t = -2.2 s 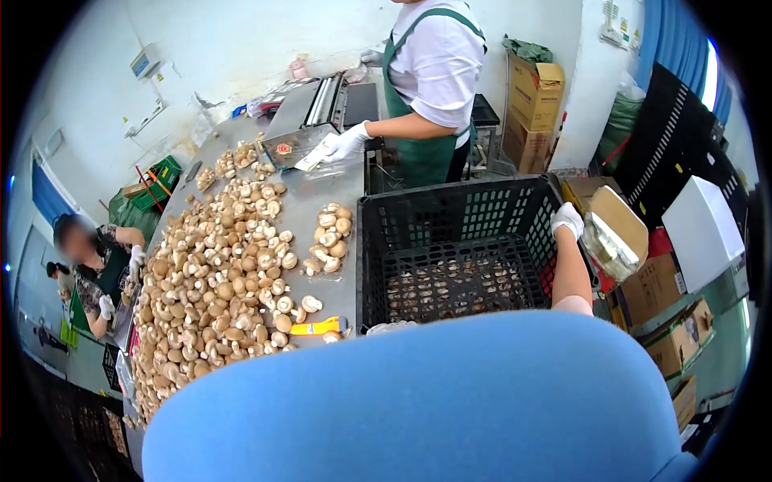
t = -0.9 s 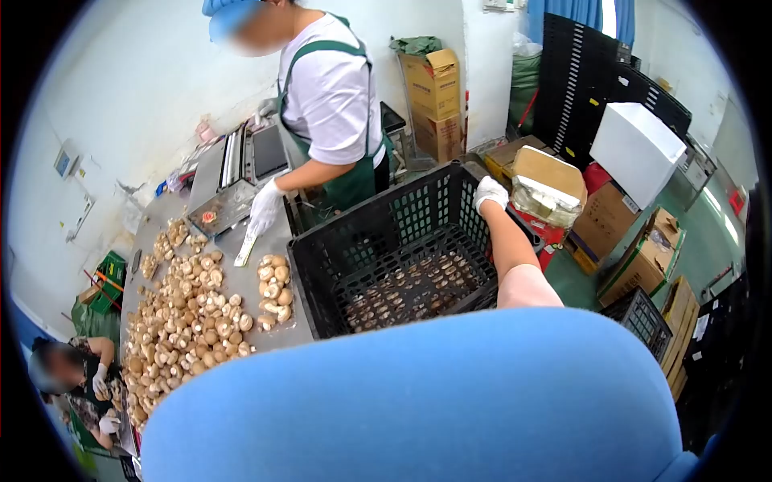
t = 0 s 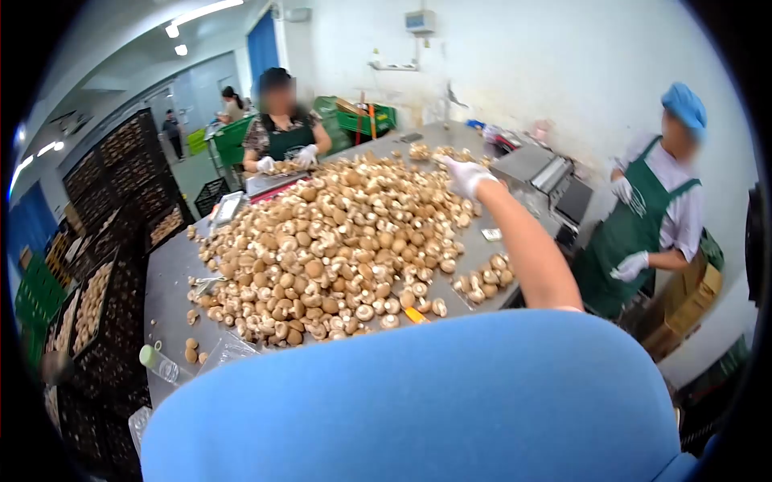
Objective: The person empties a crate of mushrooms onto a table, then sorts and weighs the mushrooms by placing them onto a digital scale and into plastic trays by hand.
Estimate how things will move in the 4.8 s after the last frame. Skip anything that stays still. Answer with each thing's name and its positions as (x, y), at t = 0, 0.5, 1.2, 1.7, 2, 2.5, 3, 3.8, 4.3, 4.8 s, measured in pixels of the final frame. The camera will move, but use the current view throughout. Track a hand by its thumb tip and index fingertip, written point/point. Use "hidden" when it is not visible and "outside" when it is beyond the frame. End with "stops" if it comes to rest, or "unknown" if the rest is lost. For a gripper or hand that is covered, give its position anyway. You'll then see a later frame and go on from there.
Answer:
handful of brown mushrooms: hidden hidden hidden hidden hidden (286, 297) (258, 289) (217, 360) (221, 382) (215, 398)
left hand: (454, 384)/(453, 368) (417, 384)/(415, 352) (391, 394)/(381, 370) (382, 390)/(375, 370) (346, 410)/(343, 393) (308, 419)/(298, 399) (198, 428)/(176, 418) (218, 411)/(184, 392) (212, 383)/(189, 363) (211, 401)/(199, 385)
right hand: (456, 183)/(440, 159) (373, 224)/(360, 204) (308, 280)/(294, 268) (286, 317)/(263, 299) (298, 317)/(275, 304) (293, 308)/(276, 306) (264, 297)/(244, 285) (213, 373)/(189, 358) (211, 368)/(214, 362) (256, 310)/(240, 297)

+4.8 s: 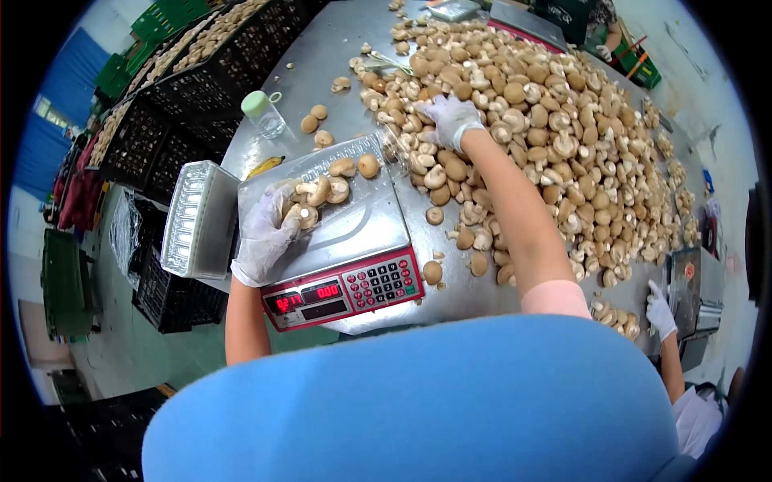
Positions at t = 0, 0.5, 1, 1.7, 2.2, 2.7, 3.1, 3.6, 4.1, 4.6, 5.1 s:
handful of brown mushrooms: hidden (434, 116) (356, 139) (373, 113) (318, 160) (314, 192) (311, 191) (311, 191) (311, 191) hidden hidden
left hand: (296, 212)/(294, 183) (260, 214)/(233, 175) (222, 234)/(200, 204) (276, 221)/(270, 192) (249, 204)/(243, 175) (293, 215)/(274, 173) (308, 223)/(287, 172) (217, 237)/(190, 207) (268, 220)/(248, 183) (306, 217)/(271, 160) (253, 209)/(227, 171)
right hand: (427, 136)/(420, 109) (436, 133)/(422, 112) (351, 171)/(325, 136) (357, 120)/(348, 103) (293, 170)/(299, 152) (309, 184)/(299, 168) (441, 129)/(442, 103) (477, 149)/(473, 130) (401, 143)/(393, 130) (296, 195)/(288, 175) (478, 138)/(478, 124)

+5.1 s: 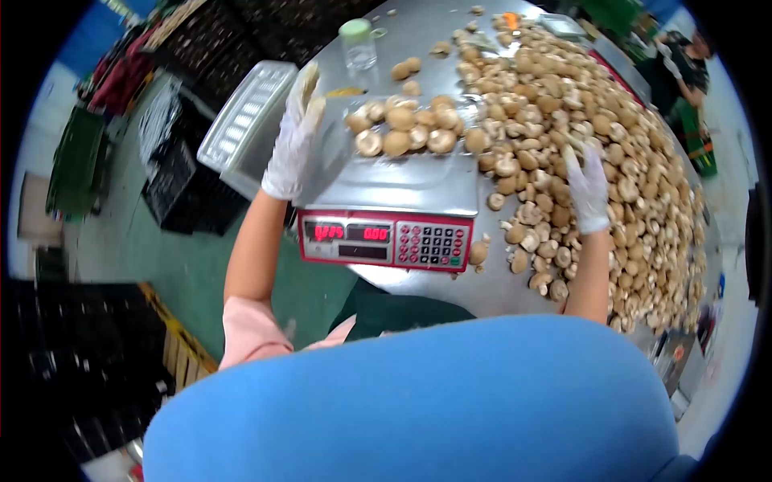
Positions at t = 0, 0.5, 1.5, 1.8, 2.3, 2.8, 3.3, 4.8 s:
handful of brown mushrooms: hidden hidden (527, 233) (521, 231) (537, 227) (507, 146) (502, 117) (446, 118)
brown mushroom: hidden hidden hidden hidden hidden (449, 217) (440, 83) (383, 127)
left hand: (347, 122)/(329, 76) (308, 117)/(304, 90) (345, 161)/(349, 114) (336, 162)/(331, 116) (407, 212)/(440, 181) (446, 236)/(460, 206) (450, 84)/(452, 65) (362, 140)/(362, 104)
right hand: (568, 150)/(571, 138) (525, 162)/(526, 147) (515, 248)/(525, 221) (515, 241)/(521, 220) (536, 218)/(532, 203) (503, 150)/(503, 135) (499, 110)/(498, 96) (440, 123)/(453, 106)

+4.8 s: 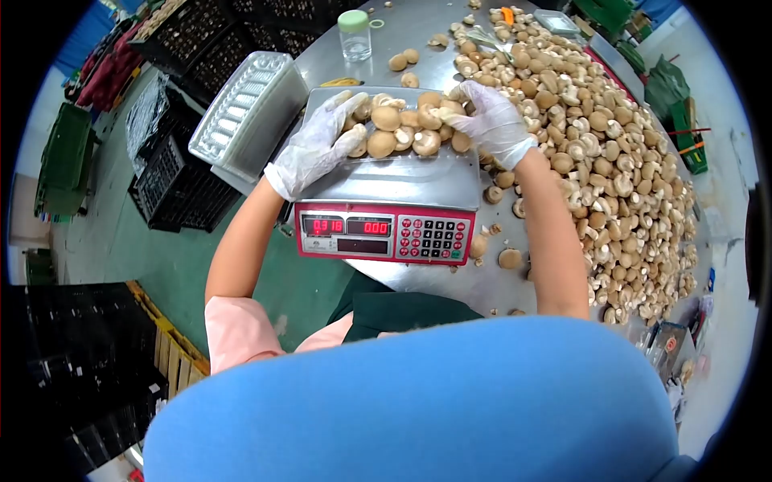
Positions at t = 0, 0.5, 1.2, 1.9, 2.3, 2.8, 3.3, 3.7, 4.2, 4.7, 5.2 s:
clear plastic tray: (404, 125) (404, 125) (404, 125) (404, 125) (404, 125) (401, 131) (404, 131) (403, 121) (381, 109) (385, 115) (391, 115)
handful of brown mushrooms: (449, 111) (458, 109) (465, 113) (436, 121) hidden hidden hidden hidden hidden hidden hidden
left hand: (365, 131)/(365, 95) (423, 131)/(435, 93) (429, 118)/(428, 96) (416, 100)/(415, 84) (363, 106)/(365, 92) (355, 115)/(370, 93) (371, 126)/(362, 98) (410, 144)/(402, 103) stops
right hand: (443, 116)/(456, 99) (453, 106)/(459, 95) (466, 109)/(471, 95) (437, 131)/(438, 111) (435, 131)/(438, 112) (458, 124)/(462, 109) (468, 121)/(471, 105) (422, 123)/(425, 99) (426, 131)/(430, 104) stops

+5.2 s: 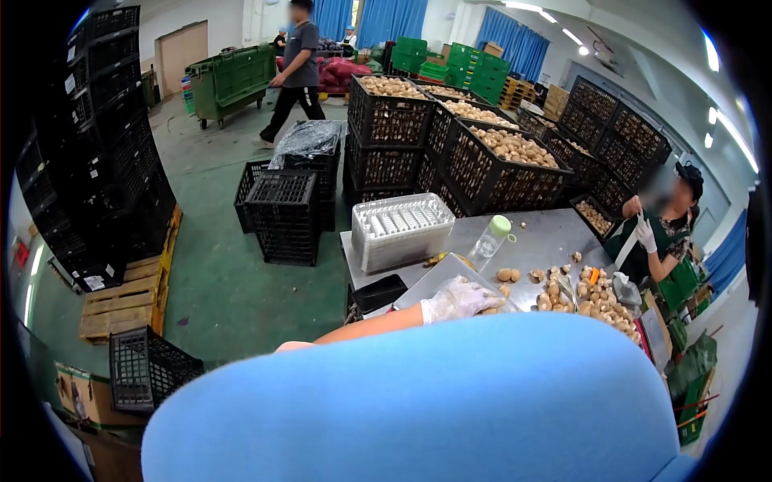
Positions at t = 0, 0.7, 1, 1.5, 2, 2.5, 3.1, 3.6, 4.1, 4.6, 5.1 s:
clear plastic tray: (489, 304) (488, 320) (501, 329) outside outside stops
clear plastic tray: hidden hidden hidden hidden hidden hidden hidden hidden (393, 203) (408, 190) (465, 310)
handful of brown mushrooms: hidden hidden hidden hidden hidden hidden hidden hidden (527, 463) (526, 433) (501, 450)
left hand: (488, 327)/(503, 300) (479, 278)/(496, 250) (504, 293)/(521, 256) outside/(573, 460) outside outside unknown
right hand: (504, 328)/(515, 314) (518, 362)/(521, 359) (522, 353)/(522, 353) outside outside unknown

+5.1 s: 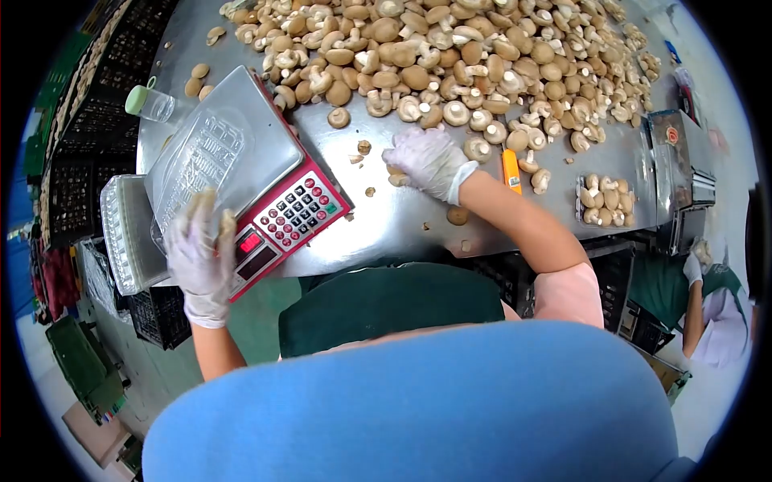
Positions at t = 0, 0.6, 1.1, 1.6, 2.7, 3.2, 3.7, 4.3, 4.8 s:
handful of brown mushrooms: (401, 169) (582, 163) (508, 209) (520, 158) (164, 203) (175, 190) (175, 190) (175, 190) hidden
handful of brown mushrooms: hidden hidden hidden hidden hidden hidden (339, 46) (346, 53) (192, 117)
handful of brown mushrooms: hidden hidden hidden hidden hidden (383, 64) (381, 66) (375, 58) (352, 57)
left hand: (227, 213)/(209, 188) (470, 167)/(504, 157) (457, 205)/(473, 191) (499, 144)/(510, 131) (190, 212)/(149, 182) (170, 184)/(135, 159) (345, 71)/(353, 35) (357, 78)/(355, 46) (204, 142)/(195, 78)
right hand: (398, 170)/(399, 160) (592, 148)/(571, 122) (514, 225)/(508, 202) (506, 176)/(520, 156) (191, 218)/(164, 191) (383, 103)/(365, 63) (386, 96)/(371, 64) (361, 73)/(366, 43) (330, 32)/(319, 28)

